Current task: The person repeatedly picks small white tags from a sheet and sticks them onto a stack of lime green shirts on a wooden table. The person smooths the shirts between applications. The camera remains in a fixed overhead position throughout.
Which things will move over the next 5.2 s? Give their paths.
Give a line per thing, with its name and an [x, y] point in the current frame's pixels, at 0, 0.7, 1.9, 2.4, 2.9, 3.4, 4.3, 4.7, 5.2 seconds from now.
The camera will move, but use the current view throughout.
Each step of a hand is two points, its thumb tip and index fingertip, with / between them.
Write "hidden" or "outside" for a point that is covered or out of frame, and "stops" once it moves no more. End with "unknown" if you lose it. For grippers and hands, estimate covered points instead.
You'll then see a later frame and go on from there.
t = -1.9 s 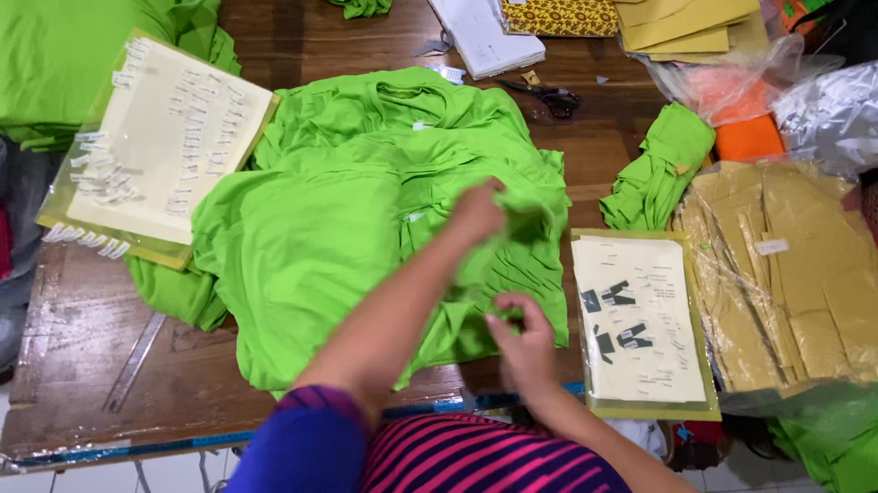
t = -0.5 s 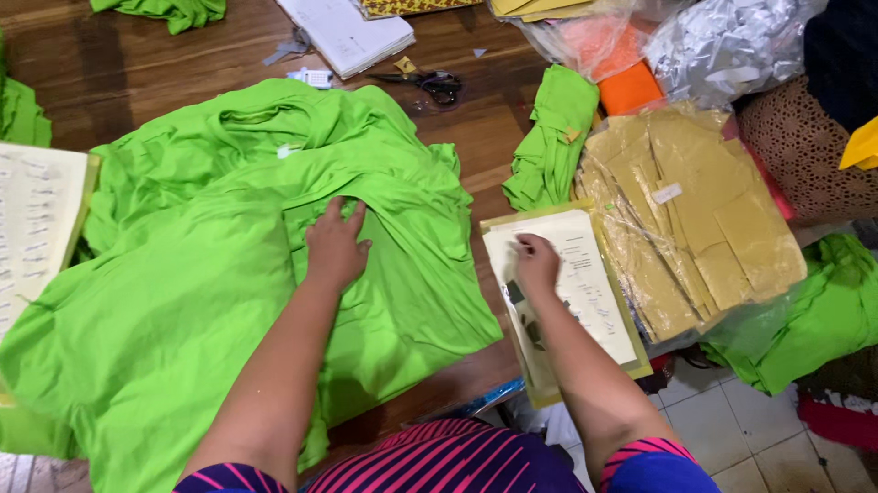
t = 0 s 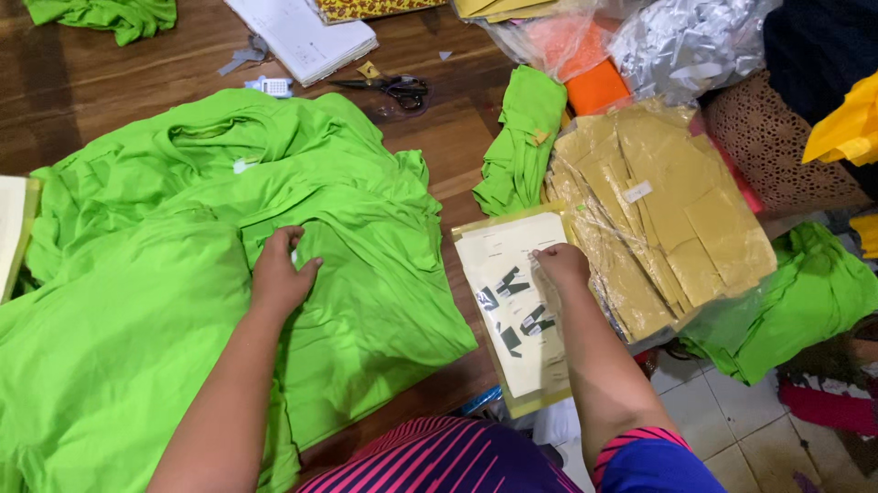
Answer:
lime green shirt: [370, 308] [352, 299] [349, 311] [349, 311] [349, 311] [349, 311] [349, 311] [368, 314] [306, 316]
small white tag: [536, 255] [366, 262] [339, 255] [338, 264] [330, 265] [322, 266] [322, 266] [322, 266] hidden
left hand: [320, 263]/[301, 232] [297, 244]/[290, 234] [333, 286]/[325, 256] [335, 299]/[334, 266] [375, 303]/[356, 262] [319, 261]/[315, 244] [337, 294]/[319, 259] [355, 287]/[345, 265] [326, 256]/[333, 219]
right hand: [536, 258]/[539, 260] [387, 262]/[386, 252] [363, 264]/[351, 252] [356, 271]/[346, 262] [435, 298]/[441, 282] [446, 332]/[452, 314] [370, 290]/[354, 273] [452, 334]/[460, 328] [303, 382]/[321, 375]

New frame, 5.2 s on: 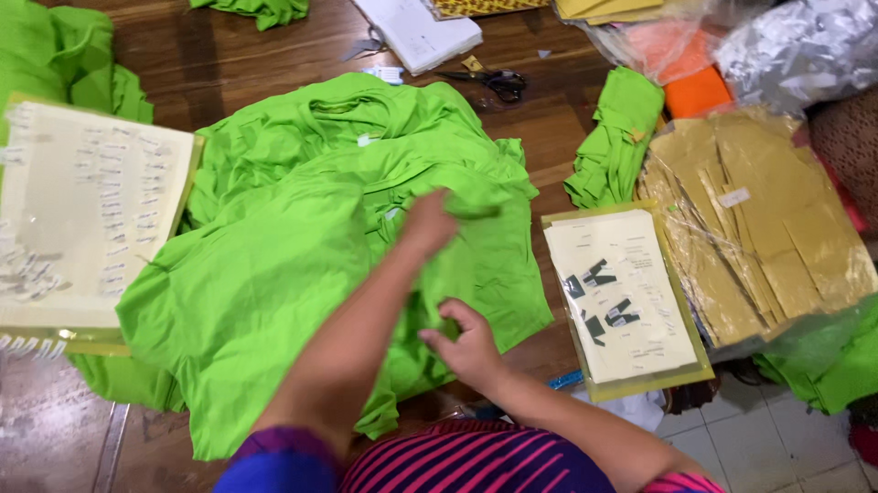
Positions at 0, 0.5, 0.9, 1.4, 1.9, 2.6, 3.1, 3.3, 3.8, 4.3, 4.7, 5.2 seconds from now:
lime green shirt: [432, 274] [276, 299] [276, 299] [276, 299] [276, 299] [276, 299] [276, 299] [276, 299] [276, 299] [276, 299] hidden hidden
lime green shirt: [501, 267] [501, 267] [501, 267] [501, 267] [453, 267] [462, 262] [462, 262] [462, 262] [467, 271] [461, 264] [305, 301] [281, 289]
small white tag: hidden hidden hidden [610, 248] [537, 247] [441, 246] [428, 253] hidden hidden hidden hidden hidden
left hand: [439, 227]/[445, 195] [223, 296]/[154, 279] [340, 296]/[300, 255] [410, 275]/[412, 253] [405, 233]/[402, 222] [419, 266]/[421, 257] [420, 294]/[427, 274] [421, 294]/[427, 271] [449, 304]/[443, 269] [320, 294]/[310, 258] [295, 331]/[258, 274] [238, 307]/[225, 274]
right hand: [420, 334]/[435, 330] [428, 313]/[421, 295] [624, 265]/[628, 257] [607, 251]/[610, 251] [457, 231]/[456, 188] [450, 253]/[441, 246] [449, 263]/[432, 250] [447, 266]/[436, 242] [533, 306]/[547, 304] [469, 287]/[460, 264] [279, 405]/[266, 378] [308, 377]/[293, 350]

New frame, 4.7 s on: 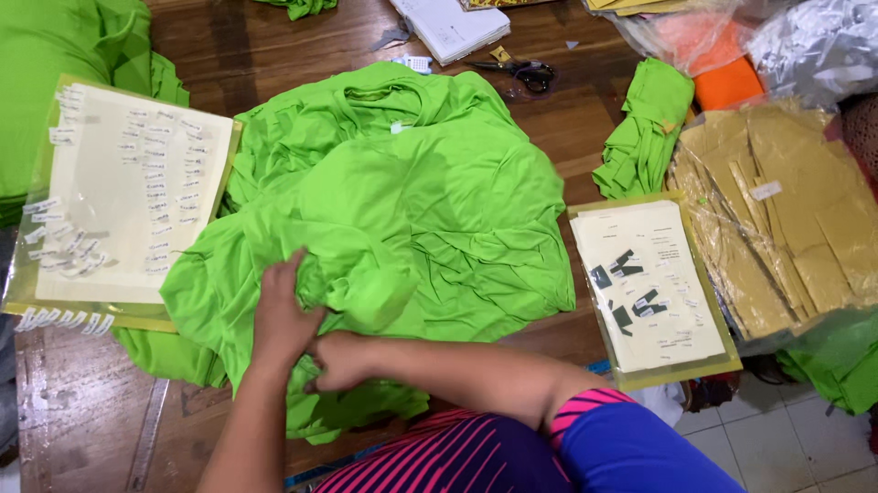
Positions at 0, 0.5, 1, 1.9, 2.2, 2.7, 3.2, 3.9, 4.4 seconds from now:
lime green shirt: [336, 281] [312, 269] [305, 287] stops
lime green shirt: [487, 240] [487, 240] [487, 240] [479, 237] [468, 243] [475, 238] stops
left hand: [329, 308]/[295, 251] [277, 282]/[266, 249] [351, 274]/[320, 230] [317, 281]/[271, 239] [320, 280]/[272, 238] [315, 278]/[268, 236] [318, 277]/[270, 235] [341, 269]/[297, 233] [450, 249]/[442, 242]
right hand: [314, 378]/[300, 353] [340, 354]/[325, 327] [468, 253]/[463, 242] [487, 183]/[482, 176] [490, 173]/[493, 159] [518, 242]/[513, 213] [664, 266]/[664, 269] [485, 201]/[473, 174] [504, 218]/[501, 192]

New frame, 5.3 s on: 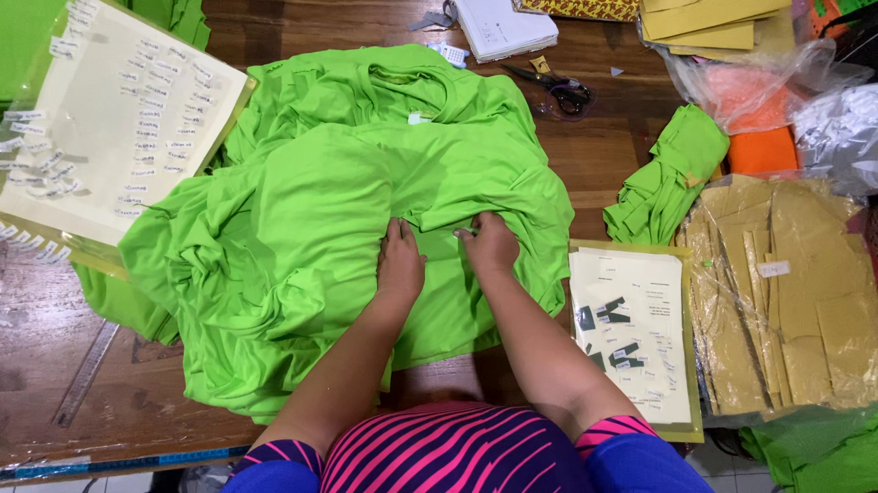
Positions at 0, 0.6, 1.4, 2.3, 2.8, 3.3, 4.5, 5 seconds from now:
lime green shirt: [473, 246] [482, 248] [479, 243] [286, 273] [273, 254] [293, 250] [287, 260] [287, 260]
left hand: [424, 258]/[402, 222] [471, 264]/[470, 231] [495, 328]/[516, 276] [269, 259]/[247, 236] [366, 288]/[376, 245] [335, 217]/[320, 171] [305, 222]/[272, 179] [321, 226]/[288, 180]
right hand: [460, 234]/[472, 231] [531, 291]/[553, 290] [569, 280]/[551, 278] [268, 370]/[246, 310] [264, 377]/[259, 348] [281, 397]/[269, 372] [632, 311]/[638, 314] [471, 251]/[464, 247]

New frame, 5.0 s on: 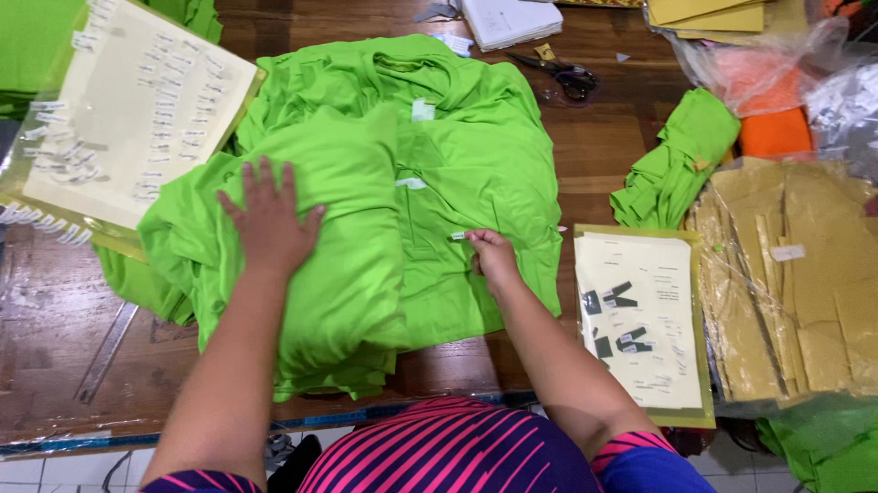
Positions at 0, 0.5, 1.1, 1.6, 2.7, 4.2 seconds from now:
left hand: [328, 210]/[295, 165] [439, 275]/[448, 259] [451, 283]/[458, 262] [414, 280]/[413, 245] [410, 281]/[412, 250] [428, 297]/[430, 265]
right hand: [475, 237]/[469, 234] [469, 245]/[461, 236] [620, 292]/[622, 282] [616, 260]/[623, 258] [607, 299]/[609, 302] [598, 307]/[600, 309]

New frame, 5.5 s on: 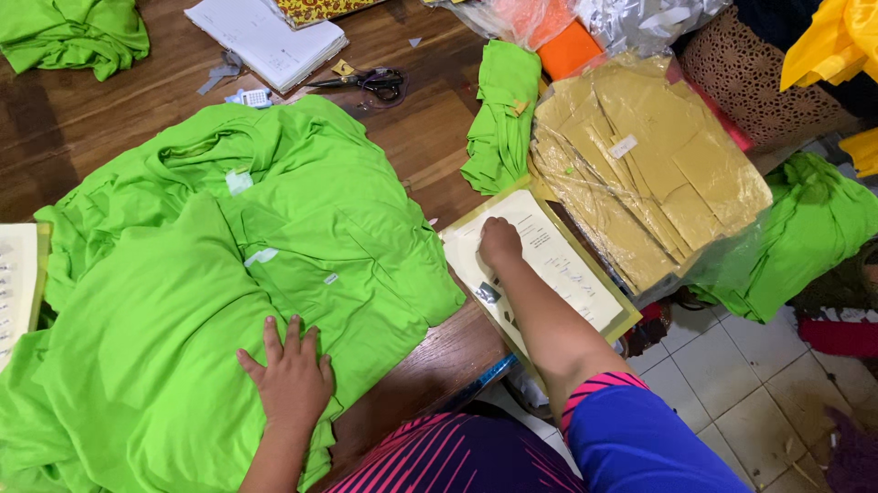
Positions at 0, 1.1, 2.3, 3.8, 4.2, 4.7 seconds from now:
lime green shirt: [357, 267] [354, 268] [311, 291] [174, 383] stops
small white tag: hidden hidden [271, 187] [313, 249] [333, 251] [336, 244]
left hand: [326, 363]/[314, 331] [394, 356]/[399, 347] [324, 374]/[323, 368] [141, 308]/[119, 288] [139, 312]/[115, 292] [137, 313]/[114, 294]
right hand: [489, 237]/[488, 233] [383, 241]/[388, 216] [256, 227]/[287, 192] [315, 248]/[318, 245] [336, 250]/[341, 248] [337, 247]/[349, 243]

